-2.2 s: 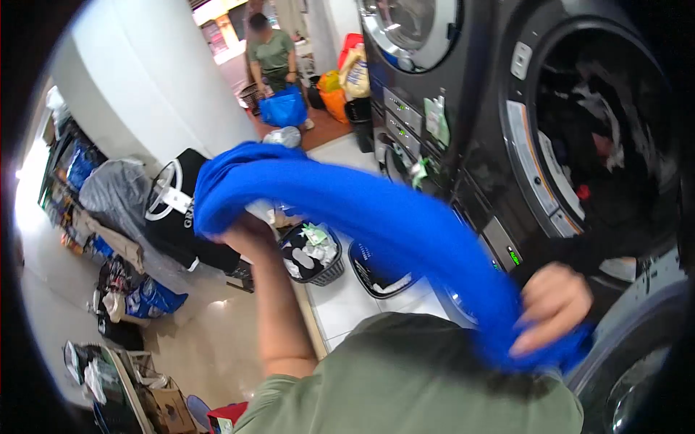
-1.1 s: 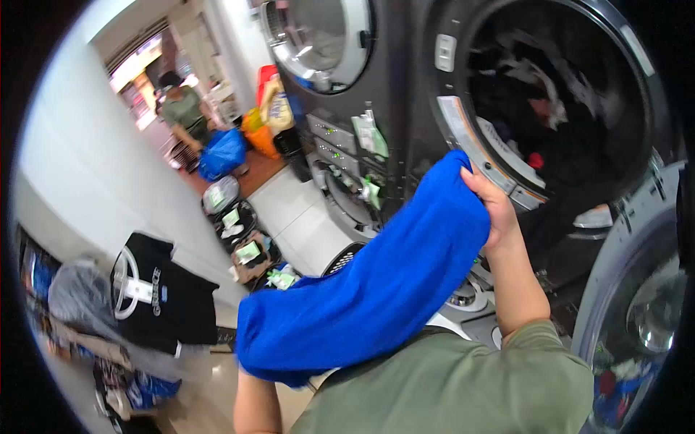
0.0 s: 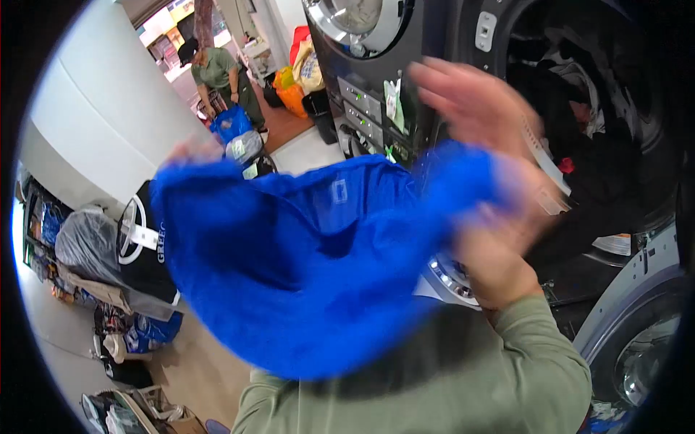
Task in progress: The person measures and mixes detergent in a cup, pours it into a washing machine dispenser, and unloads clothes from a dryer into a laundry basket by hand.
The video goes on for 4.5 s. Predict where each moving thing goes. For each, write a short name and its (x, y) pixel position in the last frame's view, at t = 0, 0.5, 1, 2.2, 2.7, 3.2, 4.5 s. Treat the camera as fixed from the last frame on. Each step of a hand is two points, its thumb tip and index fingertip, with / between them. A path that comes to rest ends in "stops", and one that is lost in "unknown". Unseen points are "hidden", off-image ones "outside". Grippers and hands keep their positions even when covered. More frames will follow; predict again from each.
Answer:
blue shirt: (315, 266) (344, 236) (380, 261) stops
black trousers: hidden hidden (543, 89) (586, 235) (490, 241) (349, 264) (358, 221)
left hand: (302, 157)/(302, 125) (320, 242)/(314, 232) (356, 303)/(351, 290) (484, 167)/(519, 197) (443, 295)/(452, 205) (322, 233)/(356, 226) (275, 221)/(269, 208)
right hand: (460, 196)/(460, 158) (361, 196)/(357, 185) (550, 105)/(569, 79) (583, 419)/(557, 423) (497, 193)/(513, 186) (381, 303)/(374, 248) (435, 166)/(432, 162)

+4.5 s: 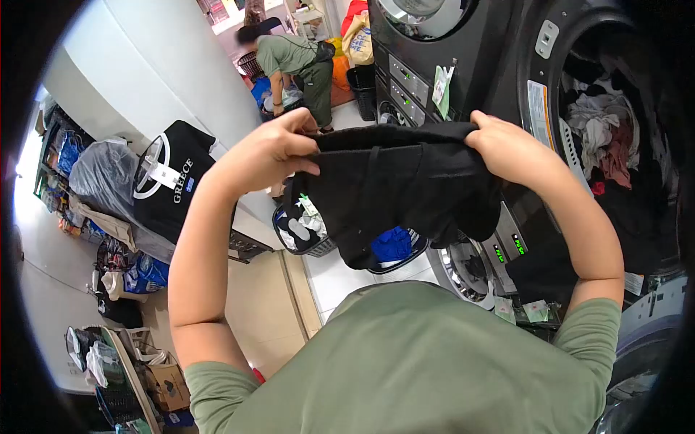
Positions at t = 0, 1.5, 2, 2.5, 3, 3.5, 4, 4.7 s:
black trousers: (396, 190) (451, 106) (546, 126) (475, 197) (395, 270) (378, 176) (420, 249) hidden
long black garment: (619, 233) (619, 233) (619, 233) (619, 233) (619, 233) (619, 233) (590, 251) (528, 211)
left hand: (313, 171)/(309, 156) (419, 199)/(408, 159) (439, 187)/(434, 156) (415, 194)/(433, 186) (353, 243)/(354, 265) (375, 203)/(367, 192) (418, 231)/(419, 231) (519, 205)/(522, 186)

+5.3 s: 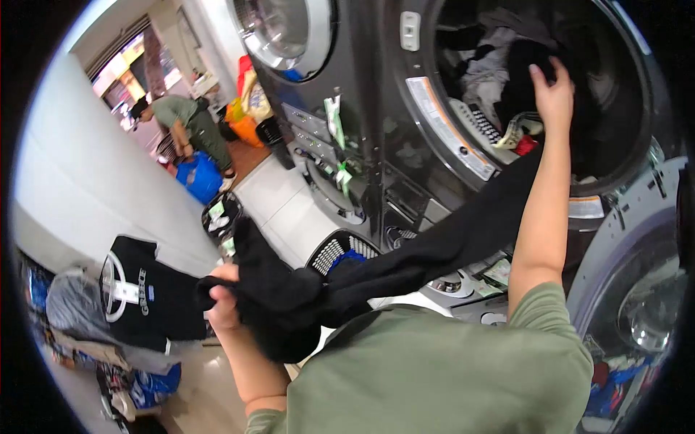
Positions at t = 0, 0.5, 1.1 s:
long black garment: (347, 284) (295, 316) (302, 294)
left hand: (215, 296)/(238, 275) (274, 304)/(273, 271) (241, 359)/(228, 347)
right hand: (531, 70)/(547, 63) (324, 304)/(291, 274) (379, 256)/(367, 251)

